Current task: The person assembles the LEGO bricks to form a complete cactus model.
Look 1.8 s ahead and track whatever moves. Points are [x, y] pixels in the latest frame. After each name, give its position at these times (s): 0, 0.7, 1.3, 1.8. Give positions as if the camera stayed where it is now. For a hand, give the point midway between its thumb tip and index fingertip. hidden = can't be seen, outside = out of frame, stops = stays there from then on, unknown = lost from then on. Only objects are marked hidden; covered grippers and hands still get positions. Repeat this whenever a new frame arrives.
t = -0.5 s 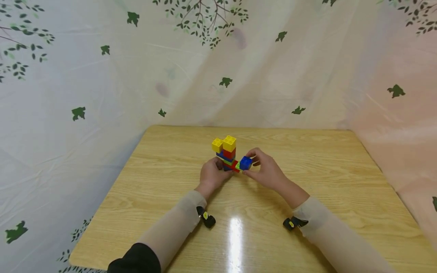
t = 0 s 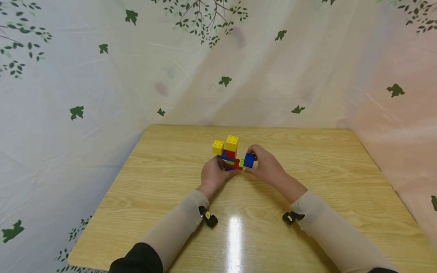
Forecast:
left hand: [232, 168] [222, 161] [221, 151] [223, 151]

